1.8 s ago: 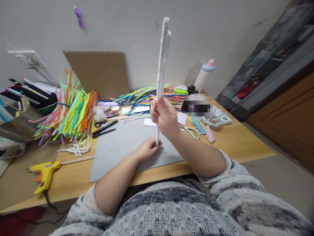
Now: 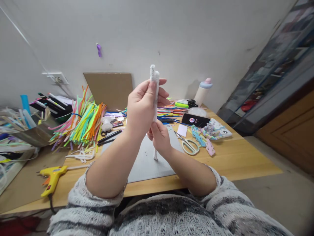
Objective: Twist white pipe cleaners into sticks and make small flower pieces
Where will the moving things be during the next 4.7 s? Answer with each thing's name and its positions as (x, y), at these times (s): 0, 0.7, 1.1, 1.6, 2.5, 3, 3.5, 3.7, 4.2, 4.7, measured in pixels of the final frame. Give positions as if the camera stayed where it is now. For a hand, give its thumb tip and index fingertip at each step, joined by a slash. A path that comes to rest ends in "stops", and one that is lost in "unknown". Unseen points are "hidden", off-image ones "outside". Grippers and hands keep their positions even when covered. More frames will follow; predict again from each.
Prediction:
bundle of long white pipe cleaners: (155, 115) (154, 116) (152, 117) (148, 112) (133, 115) (137, 123) (133, 144) (126, 149) (97, 154) (99, 158)
left hand: (157, 81)/(168, 83) (157, 76)/(163, 89) (153, 75)/(160, 88) (138, 61)/(147, 72) (110, 79)/(117, 82) (117, 85)/(122, 88) (122, 96)/(128, 98) (134, 98)/(135, 104) (147, 151)/(144, 156) (142, 157)/(143, 160)
right hand: (153, 122)/(150, 130) (151, 124)/(148, 130) (153, 161)/(151, 156) (153, 162)/(150, 162) (155, 155)/(155, 161) (151, 145)/(153, 155) (139, 168)/(140, 178) (125, 178)/(123, 184) (154, 146)/(154, 148) (146, 128)/(144, 128)

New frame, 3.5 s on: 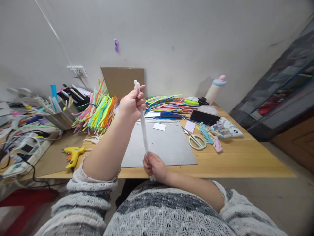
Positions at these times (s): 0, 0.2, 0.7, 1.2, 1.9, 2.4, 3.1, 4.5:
bundle of long white pipe cleaners: (144, 130) (138, 134) (111, 137) (112, 142) (117, 148) (120, 148) (120, 144) (122, 143)
single white pipe cleaner: hidden hidden hidden (147, 119) (145, 119) (146, 117) (177, 132) (177, 131)
left hand: (138, 86)/(143, 88) (148, 88)/(149, 94) (155, 140)/(152, 144) (149, 146)/(150, 149) (151, 149)/(151, 152) (153, 146)/(151, 151) (149, 140)/(148, 143) (152, 139)/(149, 145)
right hand: (148, 152)/(148, 162) (135, 158)/(133, 165) (162, 136)/(161, 139) (155, 121)/(153, 121) (150, 121)/(149, 121) (150, 116)/(146, 116) (157, 138)/(157, 139) (159, 140)/(158, 141)

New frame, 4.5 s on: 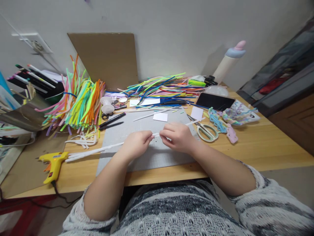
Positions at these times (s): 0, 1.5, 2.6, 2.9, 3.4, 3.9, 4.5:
bundle of long white pipe cleaners: (114, 146) (84, 166) (99, 171) (115, 168) (111, 167) (115, 173) (111, 174)
single white pipe cleaner: (188, 124) (178, 152) (187, 160) (182, 157) (185, 168) (174, 152) (174, 153)
left hand: (154, 136)/(149, 143) (160, 151)/(156, 154) (168, 158)/(159, 162) (168, 158)/(159, 167) (172, 166)/(162, 171) (167, 152)/(161, 160) (166, 152)/(161, 159)
right hand: (163, 137)/(162, 138) (183, 156)/(177, 156) (189, 161)/(183, 159) (183, 159)/(176, 159) (184, 161)/(182, 161) (176, 161)/(172, 164) (181, 163)/(176, 165)

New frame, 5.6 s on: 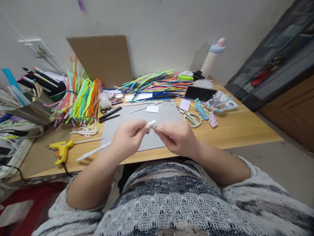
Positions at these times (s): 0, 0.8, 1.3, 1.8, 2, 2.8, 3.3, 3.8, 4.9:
bundle of long white pipe cleaners: (113, 142) (88, 141) (105, 137) (94, 136) (90, 123) (89, 114) (104, 133) (99, 125) (92, 134)
single white pipe cleaner: (153, 127) (156, 129) (155, 128) (155, 125) (156, 130) (160, 128) (150, 125) (158, 125) (155, 125)
left hand: (149, 127)/(147, 135) (150, 132)/(147, 136) (150, 129)/(148, 131) (149, 124)/(145, 129) (153, 133)/(151, 135) (155, 134)/(152, 135) (149, 119)/(147, 121) (153, 126)/(150, 126) (152, 126)/(152, 130)
right hand: (159, 134)/(155, 135) (163, 131)/(161, 133) (155, 130)/(157, 133) (160, 131)/(158, 131) (158, 125)/(158, 127) (159, 121)/(157, 123) (155, 133)/(151, 132) (156, 124)/(154, 129) (162, 124)/(160, 127)

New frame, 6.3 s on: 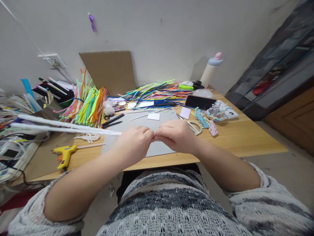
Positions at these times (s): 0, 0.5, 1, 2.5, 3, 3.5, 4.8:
bundle of long white pipe cleaners: (93, 130) (107, 138) (108, 144) (117, 129) (121, 131) (108, 135) (146, 131)
single white pipe cleaner: (158, 135) (166, 146) (168, 155) (161, 142) (155, 138) (149, 135) hidden
single white pipe cleaner: (144, 115) (144, 115) (144, 115) (144, 115) (144, 115) (142, 115) (161, 130)
left hand: (149, 138)/(148, 141) (156, 146)/(156, 146) (156, 156)/(168, 152) (154, 141)/(155, 140) (152, 138)/(151, 138) (143, 135)/(144, 136) (150, 129)/(148, 134)
right hand: (157, 138)/(157, 140) (161, 141)/(161, 142) (162, 152)/(159, 151) (154, 143)/(159, 142) (151, 138)/(156, 138) (146, 115)/(145, 115) (153, 129)/(151, 129)

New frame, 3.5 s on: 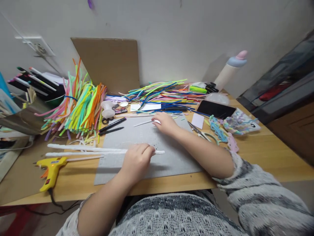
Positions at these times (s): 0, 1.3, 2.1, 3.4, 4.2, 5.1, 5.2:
bundle of long white pipe cleaners: (108, 151) (160, 154) (167, 157) (128, 176) (120, 174) (111, 166) (123, 171)
single white pipe cleaner: (159, 152) hidden hidden (189, 170) (197, 185) (197, 184) (199, 187)
single white pipe cleaner: (149, 122) (182, 155) (219, 135) (179, 163) (187, 175) (184, 176) (183, 175)
left hand: (153, 151)/(153, 152) (167, 153)/(163, 157) (176, 161)/(169, 160) (180, 175)/(178, 176) (182, 187)/(183, 185) (182, 186)/(179, 184) (181, 189)/(181, 188)
right hand: (154, 123)/(152, 121) (173, 154)/(168, 152) (182, 156)/(179, 157) (186, 162)/(180, 164) (192, 178)/(190, 179) (188, 179)/(186, 179) (187, 181)/(184, 181)

